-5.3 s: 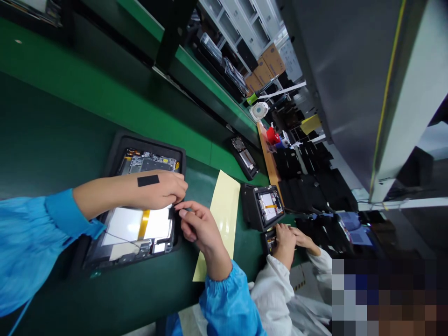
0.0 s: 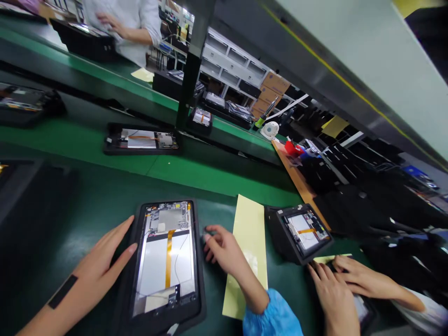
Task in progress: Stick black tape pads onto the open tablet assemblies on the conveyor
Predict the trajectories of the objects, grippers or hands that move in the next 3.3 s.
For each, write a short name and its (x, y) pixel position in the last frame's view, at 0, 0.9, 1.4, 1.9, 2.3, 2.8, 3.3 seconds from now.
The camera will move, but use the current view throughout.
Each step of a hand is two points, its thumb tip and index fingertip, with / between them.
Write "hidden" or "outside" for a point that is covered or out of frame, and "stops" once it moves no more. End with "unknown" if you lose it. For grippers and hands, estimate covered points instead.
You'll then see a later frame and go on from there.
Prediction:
open tablet assembly in black tray: (165, 261) (162, 258) (161, 260) (165, 243) (163, 241) (161, 237) (163, 235)
small rectangular speaker module: hidden hidden (197, 265) (203, 260) (197, 267) (187, 277) (168, 282)
left hand: (129, 239)/(133, 215) (120, 307)/(137, 267) (105, 293)/(100, 255) (119, 262)/(136, 233) (116, 276)/(135, 259) (119, 320)/(147, 313) (150, 294)/(164, 280)
right hand: (204, 234)/(201, 229) (198, 230)/(205, 243) (193, 224)/(199, 233) (199, 275)/(203, 271) (225, 247)/(217, 255) (185, 261)/(188, 274) (169, 285)/(169, 287)

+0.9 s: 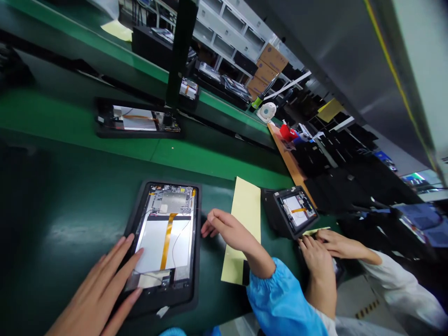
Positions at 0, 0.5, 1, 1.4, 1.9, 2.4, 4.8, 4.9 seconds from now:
open tablet assembly in black tray: (166, 243) (163, 243) (167, 228) (166, 228) (164, 225) (166, 222) (163, 224) (161, 225)
small rectangular speaker module: hidden (206, 250) (208, 242) (203, 249) (195, 260) (175, 265) (172, 303) (175, 296)
left hand: (127, 290)/(141, 254) (109, 277)/(98, 244) (120, 249)/(136, 221) (119, 264)/(138, 246) (130, 303)/(157, 294) (159, 278)/(171, 263) (173, 300)/(180, 274) (166, 295)/(182, 273)
right hand: (202, 215)/(209, 227) (199, 211)/(204, 218) (204, 255)/(207, 251) (227, 229)/(219, 236) (192, 246)/(194, 256) (176, 267)/(176, 269) (180, 297)/(183, 298) (185, 291)/(189, 292)

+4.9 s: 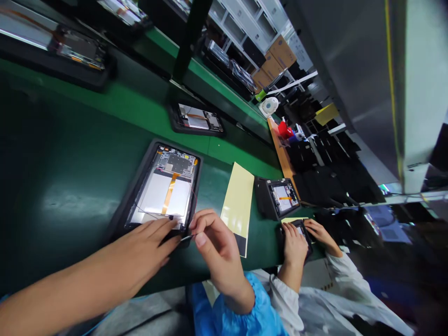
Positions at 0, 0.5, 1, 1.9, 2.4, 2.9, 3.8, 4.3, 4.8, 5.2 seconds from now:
small rectangular speaker module: (186, 237) hidden hidden (177, 224) (177, 225) (177, 225) hidden hidden hidden hidden
left hand: (167, 248)/(180, 235) (182, 239)/(183, 226) (152, 218)/(152, 216) (168, 229)/(172, 218) (169, 227)/(174, 219) (172, 218)/(178, 207) (191, 212)/(206, 211) (189, 208)/(200, 209) (185, 213)/(199, 210) (180, 212)/(200, 204)
right hand: (195, 235)/(194, 240) (193, 237)/(189, 244) (203, 236)/(197, 238) (192, 235)/(176, 224) (193, 236)/(178, 225) (193, 237)/(176, 223) (192, 242)/(175, 225) (192, 237)/(176, 224) (197, 240)/(191, 220) (166, 249)/(178, 222)

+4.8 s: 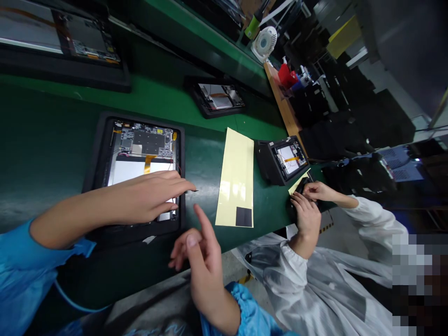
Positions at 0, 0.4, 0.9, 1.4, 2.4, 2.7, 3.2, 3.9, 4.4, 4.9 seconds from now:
left hand: (176, 198)/(192, 192) (169, 200)/(191, 185) (165, 199)/(178, 189) (163, 203)/(177, 218) (171, 164)/(179, 179) (171, 182)/(175, 199) (176, 176)/(173, 190) (166, 160)/(173, 170) (171, 159)/(172, 170) (171, 161)/(173, 169)
right hand: (189, 230)/(186, 204) (163, 239)/(173, 208) (172, 189)/(170, 186) (217, 178)/(212, 177) (177, 223)/(174, 198) (173, 233)/(173, 204) (173, 234)/(176, 204) (177, 224)/(173, 202) (177, 177)/(177, 175) (176, 173)/(174, 172)

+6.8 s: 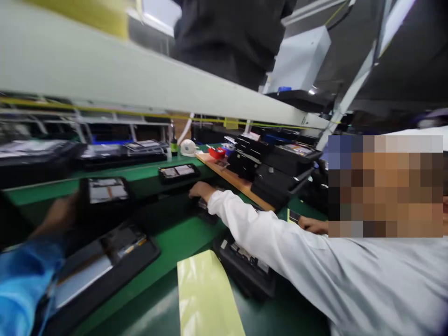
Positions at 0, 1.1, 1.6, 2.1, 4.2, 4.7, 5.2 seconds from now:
open tablet assembly in black tray: (94, 269) hidden hidden outside outside outside outside
yellow backing sheet: (206, 299) (206, 299) outside (173, 330) outside stops

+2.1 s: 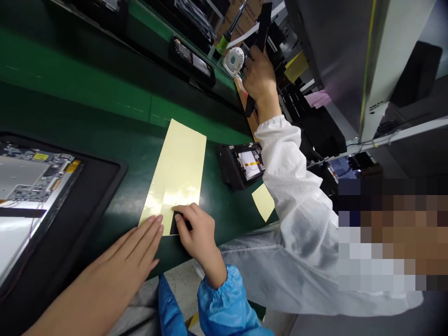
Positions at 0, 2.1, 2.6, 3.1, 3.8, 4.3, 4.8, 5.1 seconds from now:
open tablet assembly in black tray: (31, 213) (31, 213) (31, 213) (27, 228) (30, 226) outside stops
yellow backing sheet: (176, 177) (190, 191) stops
small rectangular speaker module: hidden hidden hidden hidden hidden outside (11, 304) (23, 303)

